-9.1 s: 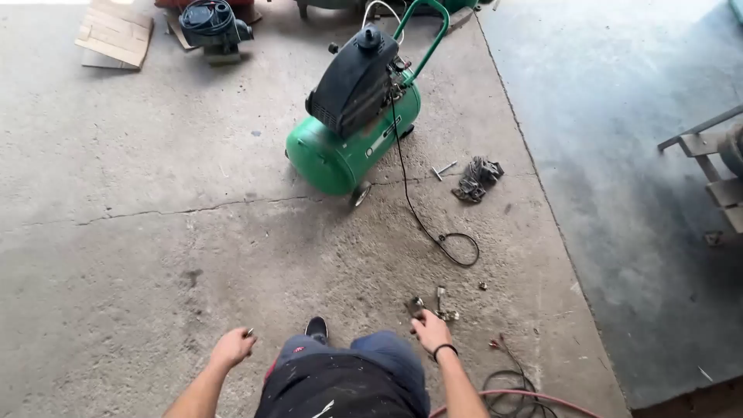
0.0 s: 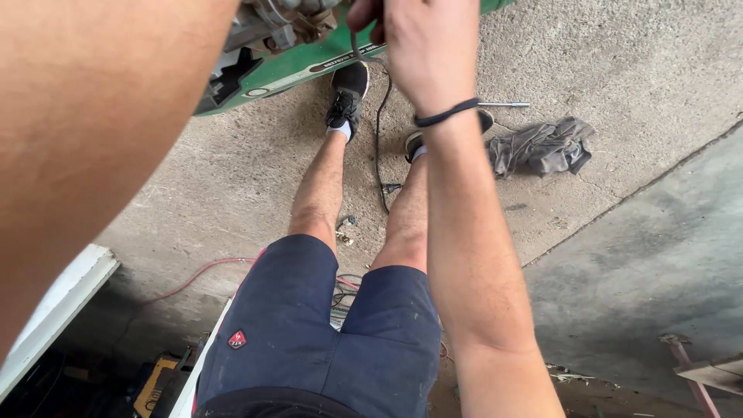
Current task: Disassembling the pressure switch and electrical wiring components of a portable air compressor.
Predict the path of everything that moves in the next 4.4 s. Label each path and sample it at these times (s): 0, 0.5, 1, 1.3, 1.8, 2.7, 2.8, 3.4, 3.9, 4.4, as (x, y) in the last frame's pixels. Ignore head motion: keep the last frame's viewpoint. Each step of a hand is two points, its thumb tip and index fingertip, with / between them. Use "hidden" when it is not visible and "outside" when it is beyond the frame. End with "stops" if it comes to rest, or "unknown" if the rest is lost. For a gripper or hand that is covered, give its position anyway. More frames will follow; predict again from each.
short metal wrench: hidden hidden hidden hidden (470, 50) hidden hidden hidden (445, 26) (445, 26)
right hand: (390, 11)/(358, 25) outside outside outside outside outside outside outside outside outside

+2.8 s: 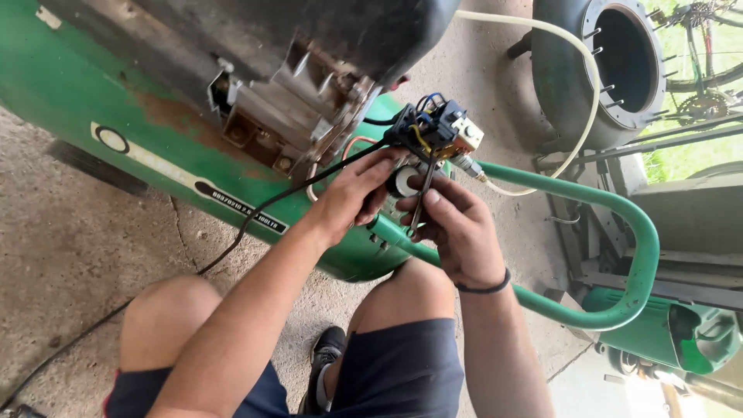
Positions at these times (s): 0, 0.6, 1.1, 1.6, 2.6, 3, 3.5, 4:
small combination wrench: (421, 197) (411, 195) (449, 171) (438, 174) (450, 166) (431, 193) (465, 197) (423, 154)
right hand: (429, 194)/(416, 178) (415, 188)/(405, 175) (451, 175)/(444, 165) (447, 185)/(442, 172) (452, 170)/(468, 147) (434, 212)/(441, 179) (478, 202)/(479, 193) (435, 152)/(444, 150)

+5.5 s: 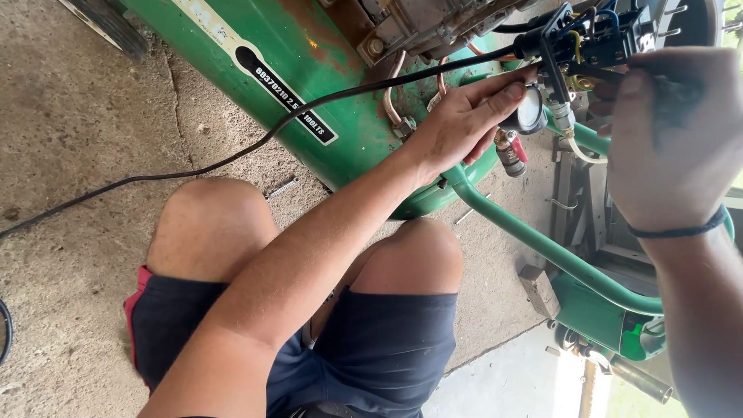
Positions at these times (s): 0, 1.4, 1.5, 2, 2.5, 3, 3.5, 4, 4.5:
small combination wrench: (598, 73) (558, 83) (556, 83) (571, 104) (562, 86) (544, 100) (565, 107) (557, 182) (526, 273)
right hand: (642, 69)/(645, 61) (575, 95)/(575, 90) (572, 105)/(569, 107) (594, 132)/(580, 126) (585, 116)/(582, 109) (519, 119)/(534, 119) (561, 133)/(554, 118) (559, 184)/(561, 164) (511, 256)/(517, 244)

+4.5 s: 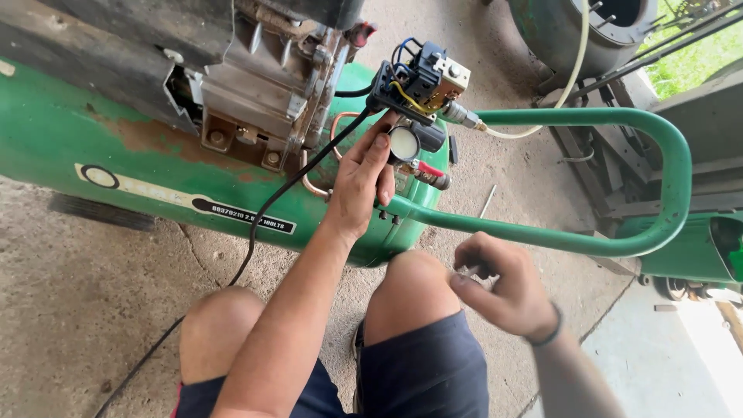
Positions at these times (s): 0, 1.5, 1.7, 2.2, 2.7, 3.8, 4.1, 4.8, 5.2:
small combination wrench: (474, 274) (416, 174) (417, 175) (417, 181) (419, 182) (404, 165) (417, 182) (398, 188) (407, 194)
left hand: (382, 140)/(394, 116) (376, 144)/(393, 115) (376, 144)/(392, 115) (376, 144)/(392, 115) (376, 143)/(392, 114) (370, 147)/(392, 126) (368, 150)/(375, 134) (397, 156)/(405, 114) (404, 157)/(408, 119)
right hand: (454, 265)/(454, 252) (430, 129)/(396, 110) (435, 131)/(396, 109) (430, 136)/(400, 112) (427, 142)/(404, 129) (415, 109)/(436, 148) (417, 148)/(404, 130) (410, 169)/(419, 115) (411, 165)/(422, 121)

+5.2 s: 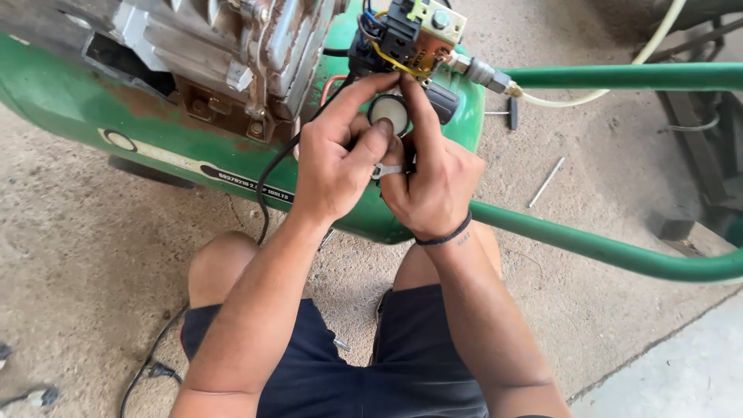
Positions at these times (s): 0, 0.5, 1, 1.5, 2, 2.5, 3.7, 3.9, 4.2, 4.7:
small combination wrench: (392, 170) (403, 174) (406, 179) (413, 181) (459, 159) (391, 167) (382, 144) (385, 150) (387, 135) (391, 130)
left hand: (385, 125)/(393, 75) (390, 98)/(395, 68) (393, 73)/(385, 74) (379, 72)/(387, 63) (360, 92)/(381, 87) (365, 92)/(380, 82) (376, 85)/(387, 78) (372, 84)/(385, 74) (375, 86)/(388, 73) (379, 83)/(386, 78)
right hand: (402, 134)/(412, 77) (406, 139)/(411, 89) (407, 144)/(411, 98) (415, 142)/(412, 104) (437, 122)/(434, 101) (376, 142)/(382, 82) (371, 122)/(384, 80) (395, 121)/(382, 83) (402, 107)/(379, 73) (413, 107)/(381, 64)

